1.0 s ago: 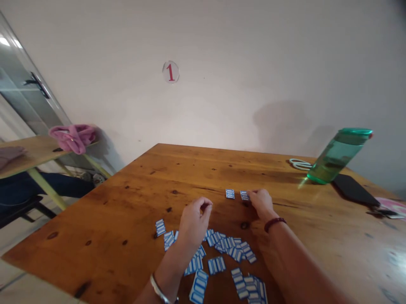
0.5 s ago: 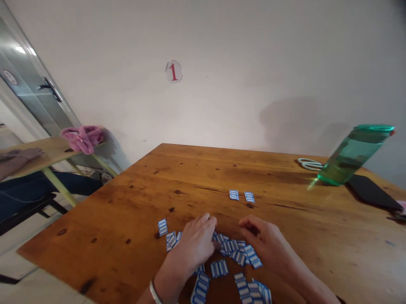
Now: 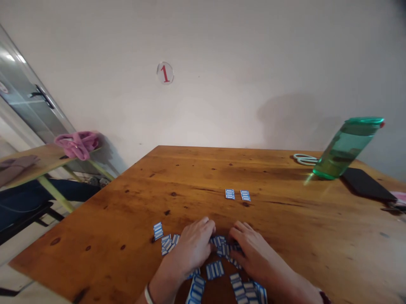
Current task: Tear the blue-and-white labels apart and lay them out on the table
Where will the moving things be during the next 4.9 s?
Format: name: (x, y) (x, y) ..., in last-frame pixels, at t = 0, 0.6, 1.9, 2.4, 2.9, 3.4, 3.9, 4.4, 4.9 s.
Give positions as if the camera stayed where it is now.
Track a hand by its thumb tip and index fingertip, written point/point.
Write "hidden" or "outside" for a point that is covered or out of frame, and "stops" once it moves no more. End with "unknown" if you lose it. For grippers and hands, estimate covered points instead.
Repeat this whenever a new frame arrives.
blue-and-white label stack: hidden (216, 240) (235, 228) (236, 228) (235, 228) (219, 214) (219, 214) (220, 215) (221, 217)
left hand: (210, 243)/(214, 240) (209, 243)/(217, 241) (236, 224)/(237, 227) (239, 226)/(241, 227) (238, 226)/(240, 225) (221, 212)/(222, 212) (221, 212)/(222, 212) (223, 212)/(224, 213) (224, 214)/(226, 217)
right hand: (236, 250)/(231, 248) (237, 244)/(234, 244) (238, 223)/(243, 234) (237, 224)/(244, 234) (237, 226)/(243, 236) (241, 253)/(233, 252) (247, 259)/(235, 255) stops

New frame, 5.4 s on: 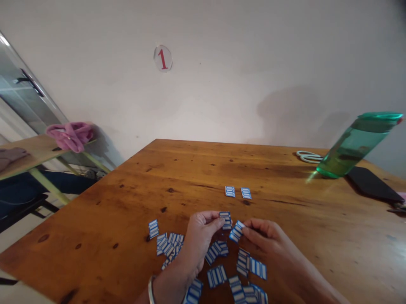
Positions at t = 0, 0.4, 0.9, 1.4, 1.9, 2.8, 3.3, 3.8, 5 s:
blue-and-white label stack: (225, 220) (228, 224) (234, 230) (235, 232) (225, 220) (235, 229) (236, 228) (222, 214) (220, 214)
left hand: (230, 219)/(232, 221) (234, 223)/(235, 226) (243, 228)/(245, 230) (249, 235)/(248, 236) (229, 218)/(230, 222) (240, 227)/(242, 228) (244, 229)/(244, 229) (228, 214)/(228, 219) (224, 212)/(225, 216)
right hand: (237, 228)/(241, 238) (237, 229)/(245, 239) (240, 226)/(244, 238) (240, 227)/(244, 239) (259, 259)/(254, 258) (241, 227)/(249, 236) (237, 224)/(245, 233) (234, 228)/(233, 233) (239, 221)/(241, 228)

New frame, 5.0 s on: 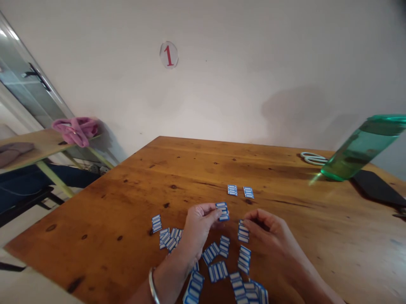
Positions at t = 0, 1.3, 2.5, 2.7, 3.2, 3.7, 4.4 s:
blue-and-white label stack: (223, 211) (237, 227) (241, 223) (240, 222) stops
left hand: (227, 210)/(228, 214) (245, 225)/(245, 228) (244, 222)/(239, 227) (243, 221)/(238, 224) (243, 224)/(237, 224) (245, 226)/(237, 227) (219, 216)/(223, 206)

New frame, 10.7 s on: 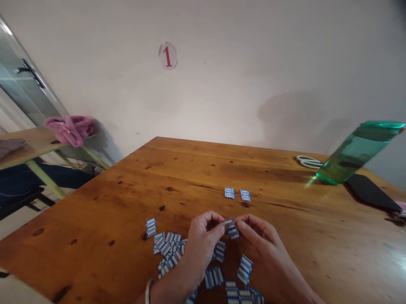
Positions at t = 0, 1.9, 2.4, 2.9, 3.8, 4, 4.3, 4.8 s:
blue-and-white label stack: (232, 229) hidden (259, 198) stops
blue-and-white label sheet: (219, 252) (219, 252) (219, 252) (219, 252) (219, 252) (220, 248) (220, 248) (221, 240)
blue-and-white label sheet: (245, 269) (245, 269) (245, 269) (245, 269) (245, 269) (244, 270) (244, 272) (245, 261)
left hand: (229, 225)/(227, 228) (214, 213)/(220, 214) (211, 210)/(216, 210) (211, 211)/(217, 212) (215, 249)/(222, 243) (215, 250)/(222, 244) (215, 249)/(222, 243) (219, 238)/(225, 245)

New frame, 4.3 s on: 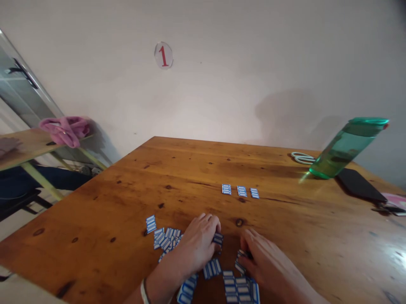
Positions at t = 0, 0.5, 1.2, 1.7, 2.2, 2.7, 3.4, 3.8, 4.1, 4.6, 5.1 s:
blue-and-white label sheet: (218, 241) (218, 233) (221, 224) (222, 221) (222, 218) (229, 222) (234, 225) (235, 224) (234, 225) (237, 228) (207, 203)
blue-and-white label sheet: (240, 262) (241, 251) (242, 234) (240, 228) (239, 225) (234, 230) (237, 229) (238, 228) (237, 228) (239, 229) (208, 204)
left hand: (213, 242)/(220, 236) (217, 232)/(223, 238) (222, 224)/(219, 222) (224, 217)/(223, 222) (229, 222)/(223, 218) (232, 228)/(235, 222) (238, 230)/(248, 233) (241, 229)/(249, 231) (238, 228)/(245, 230) (239, 225)/(235, 224) (207, 199)/(204, 198)
right hand: (247, 256)/(243, 255) (241, 247)/(241, 251) (241, 227)/(244, 235) (239, 227)/(244, 235) (240, 225)/(242, 234) (235, 227)/(239, 238) (236, 224)/(242, 239) (237, 225)/(243, 238) (237, 225)/(241, 237) (239, 221)/(243, 231) (243, 259)/(210, 249)

